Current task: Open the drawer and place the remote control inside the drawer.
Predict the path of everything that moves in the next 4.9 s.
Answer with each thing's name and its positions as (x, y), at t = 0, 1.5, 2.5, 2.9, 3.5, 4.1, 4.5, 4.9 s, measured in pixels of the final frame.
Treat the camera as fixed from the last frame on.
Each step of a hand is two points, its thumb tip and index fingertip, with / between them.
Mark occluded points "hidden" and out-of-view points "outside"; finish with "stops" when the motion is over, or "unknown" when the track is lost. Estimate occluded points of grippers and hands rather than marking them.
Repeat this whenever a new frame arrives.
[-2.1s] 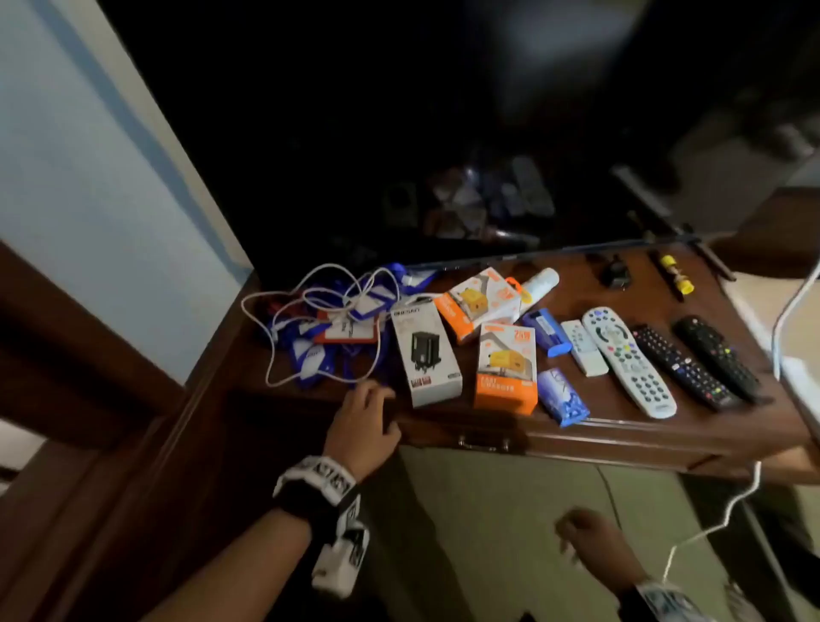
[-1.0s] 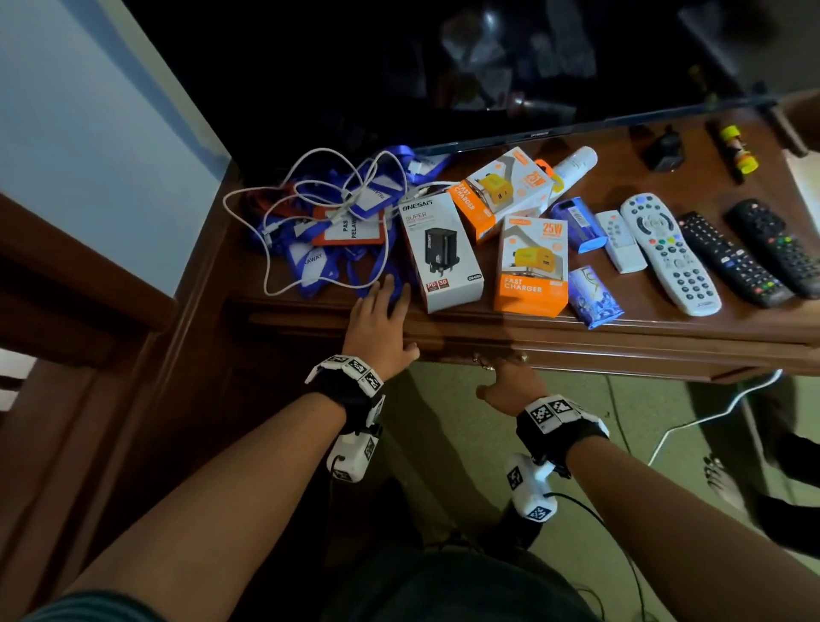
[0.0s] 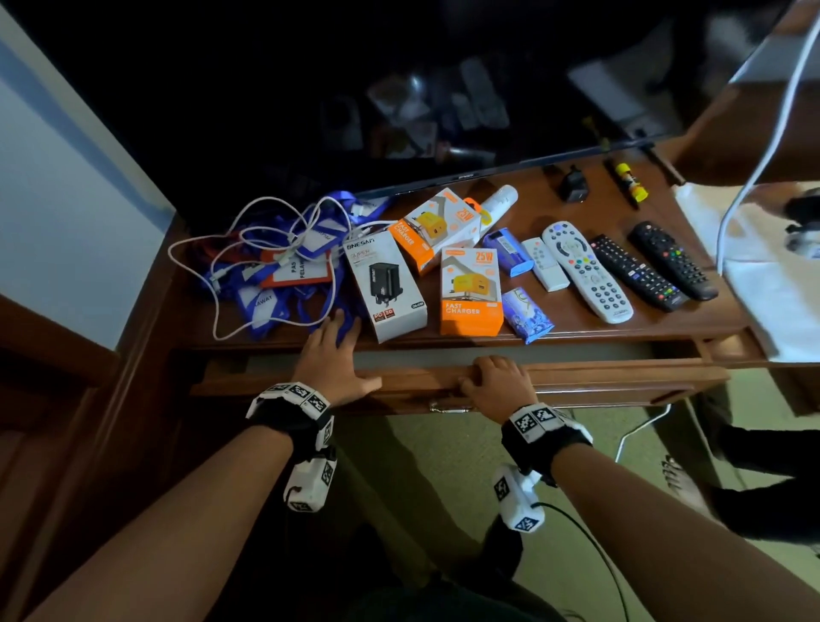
wooden drawer: (455, 375) (455, 448) stops
rectangular black remote: (637, 272) (637, 272) (652, 266) (669, 274) (700, 323) (612, 403) (608, 405) (622, 428)
rounded black remote: (673, 260) (673, 260) (695, 263) (701, 272) (774, 328) (676, 405) (660, 413) (672, 421)
left hand: (383, 376)/(357, 314) (420, 316)/(419, 306) (686, 309)/(668, 279) (705, 308)/(677, 302) (723, 374)/(695, 336) (630, 446)/(601, 413) (623, 444)/(594, 413) (612, 451)/(608, 435)
right hand: (461, 378)/(475, 365) (582, 362)/(581, 379) (702, 315)/(696, 275) (704, 310)/(712, 297) (738, 371)/(767, 356) (644, 411)/(653, 416) (631, 435)/(655, 416) (630, 437)/(659, 406)

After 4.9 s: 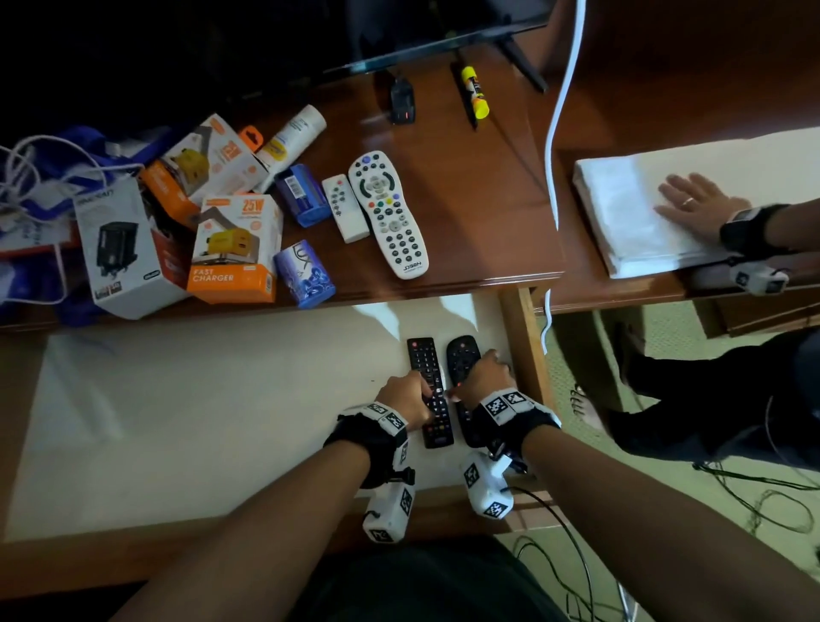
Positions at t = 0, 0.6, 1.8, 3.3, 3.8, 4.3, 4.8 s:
rectangular black remote: (430, 391) (428, 394) (478, 429) (469, 410) stops
rounded black remote: (466, 385) (475, 410) (510, 431) (482, 403) stops
large white remote: (388, 214) (388, 214) (388, 214) (503, 298) (453, 377) (430, 398) (432, 417)
small white remote: (345, 208) (345, 208) (345, 208) (380, 223) (394, 345) (361, 390) (371, 398)
left hand: (426, 413)/(427, 396) (417, 404)/(414, 344) (460, 412)/(446, 369) (390, 267)/(390, 239) (396, 381)/(386, 330) (372, 417)/(347, 366) (382, 430)/(364, 374)
right hand: (448, 397)/(491, 360) (473, 404)/(460, 357) (470, 365)/(480, 355) (483, 343)/(508, 334) (428, 370)/(459, 342) (398, 405)/(421, 329) (407, 426)/(406, 343)

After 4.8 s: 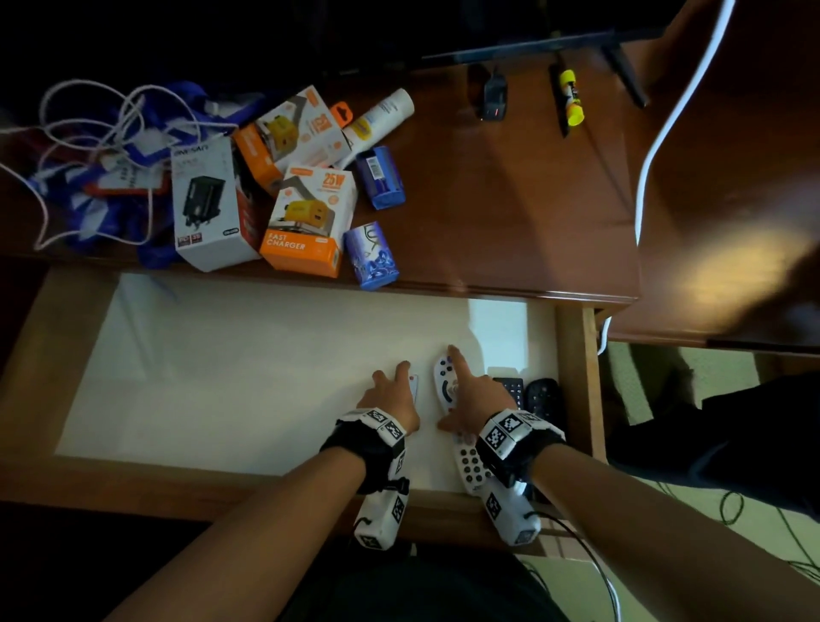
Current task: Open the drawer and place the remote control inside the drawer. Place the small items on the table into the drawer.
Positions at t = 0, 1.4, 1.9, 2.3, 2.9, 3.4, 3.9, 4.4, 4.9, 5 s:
small white remote: (410, 390) (443, 431) (443, 463) (447, 474) stops
black plug adapter: (493, 96) (493, 96) (493, 96) (493, 96) (493, 96) (501, 96) (494, 128) (498, 254) (473, 348) (481, 337)
yellow glue stick and black pen: (569, 99) (569, 99) (569, 99) (569, 99) (569, 99) (568, 90) (545, 111) (553, 262) (517, 356) (519, 345)
left hand: (415, 424)/(406, 364) (451, 448)/(437, 398) (464, 441)/(458, 379) (474, 412)/(457, 379) (497, 131)/(492, 124) (510, 105)/(511, 73) (500, 152)/(513, 132) (507, 281)/(525, 256) (492, 360)/(461, 326) (497, 352)/(472, 318)
right hand: (442, 425)/(454, 341) (495, 378)/(503, 353) (511, 414)/(510, 379) (508, 392)/(520, 392) (571, 141)/(573, 148) (557, 107)/(585, 93) (551, 124)/(561, 124) (561, 285)/(569, 294) (513, 382)/(521, 391) (515, 368)/(524, 378)

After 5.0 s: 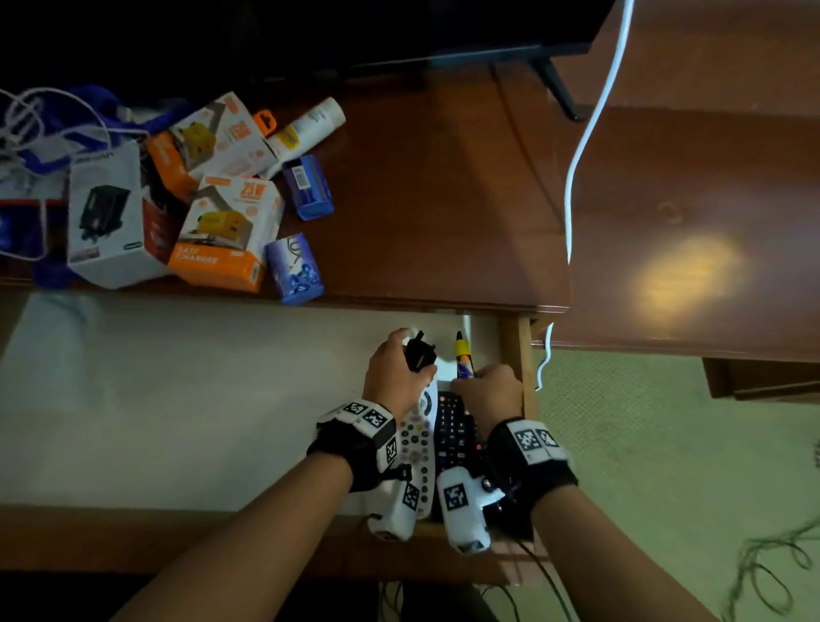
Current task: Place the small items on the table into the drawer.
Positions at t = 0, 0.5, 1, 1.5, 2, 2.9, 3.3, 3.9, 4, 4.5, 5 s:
black plug adapter: (419, 351) (446, 335) (453, 342) (464, 349) (460, 367) (477, 369) (479, 369) (469, 372) stops
yellow glue stick and black pen: (463, 358) (473, 339) (484, 370) stops
left hand: (435, 366)/(411, 332) (457, 355)/(438, 321) (458, 355)/(437, 331) (469, 362)/(444, 336) (465, 377)/(447, 346) (497, 382)/(463, 351) (495, 392)/(466, 352) (403, 412)/(401, 399) (365, 408)/(366, 399) (272, 310)/(283, 282) (280, 307)/(288, 273)
right hand: (452, 383)/(461, 393) (469, 363)/(470, 375) (531, 354)/(545, 344) (524, 405)/(520, 382) (513, 429)/(510, 407) (515, 430)/(511, 397) (517, 431)/(514, 408) (517, 426)/(521, 410) (510, 419)/(519, 393) (364, 295)/(367, 256) (333, 245)/(307, 205)

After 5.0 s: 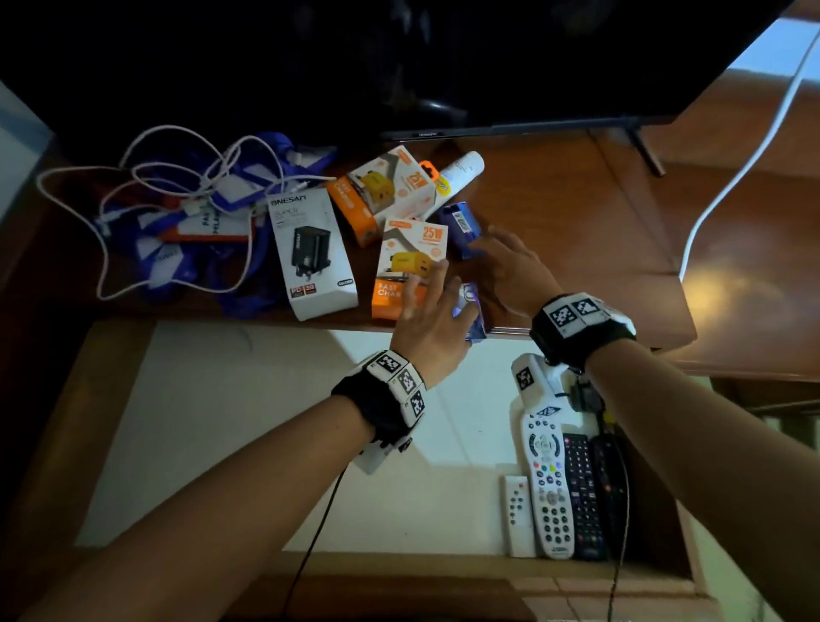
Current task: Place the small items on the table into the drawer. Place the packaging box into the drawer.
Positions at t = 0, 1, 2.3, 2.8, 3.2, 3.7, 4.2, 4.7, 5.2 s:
blue Lux soap bar: (469, 312) (439, 444) (437, 417) (472, 456) (490, 463) stops
blue Lux soap bar: (463, 228) (543, 324) (485, 506) (496, 522) stops
left hand: (462, 338)/(465, 308) (434, 473)/(441, 418) (441, 444)/(423, 394) (467, 477)/(457, 427) (489, 501)/(479, 437) (489, 531)/(492, 504) (445, 458)/(433, 440) (395, 314)/(397, 302) (444, 300)/(429, 246)
right hand: (492, 282)/(468, 246) (537, 347)/(559, 329) (488, 495)/(485, 477) (493, 483)/(513, 495) (492, 450)/(474, 423) (498, 454)/(481, 429) (506, 425)/(499, 416) (463, 288)/(455, 290) (453, 214)/(443, 209)

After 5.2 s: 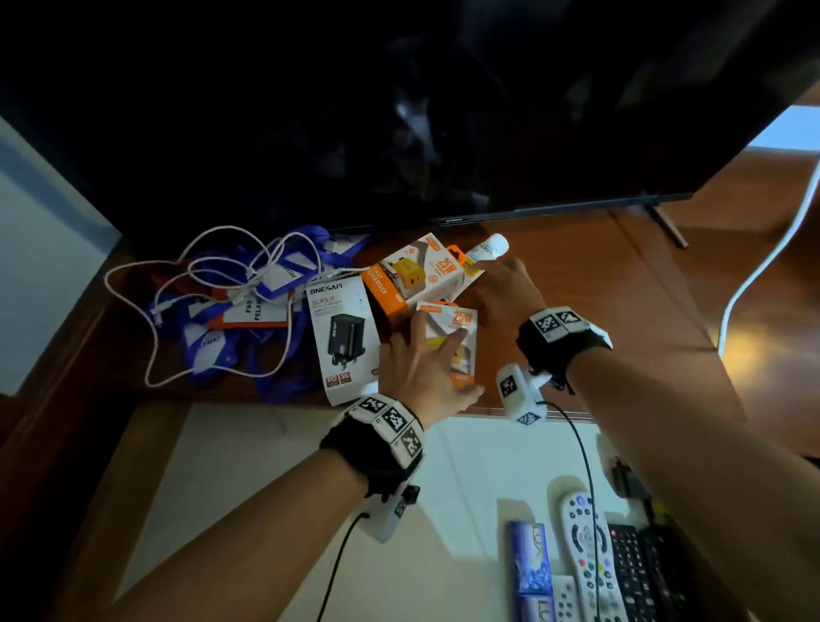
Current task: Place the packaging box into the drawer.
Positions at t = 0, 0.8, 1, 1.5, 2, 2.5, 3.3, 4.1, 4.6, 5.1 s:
white tube with yellow label: (482, 257) (547, 303) (561, 356) (541, 518) (480, 579) (481, 606) (496, 607) stops
orange and white charger box: (445, 341) (437, 344) (458, 364) (467, 454) (420, 503) (418, 549) (454, 596) (447, 603) stops
orange and white charger box: (414, 274) (414, 274) (414, 274) (414, 274) (414, 274) (414, 274) (414, 274) (414, 274) (411, 281) (429, 301)
left hand: (477, 387)/(460, 332) (462, 397)/(453, 345) (484, 415)/(458, 353) (495, 523)/(455, 451) (445, 564)/(407, 484) (441, 611)/(409, 494) outside/(440, 521) (449, 560)/(400, 486) (383, 384)/(348, 330) (361, 389)/(343, 328)
right hand: (481, 294)/(470, 287) (527, 310)/(528, 299) (544, 367)/(538, 330) (526, 505)/(539, 462) (454, 550)/(468, 505) (465, 566)/(464, 525) (508, 554)/(485, 524) (487, 505)/(482, 496) (396, 340)/(401, 317) (411, 351)/(408, 313)

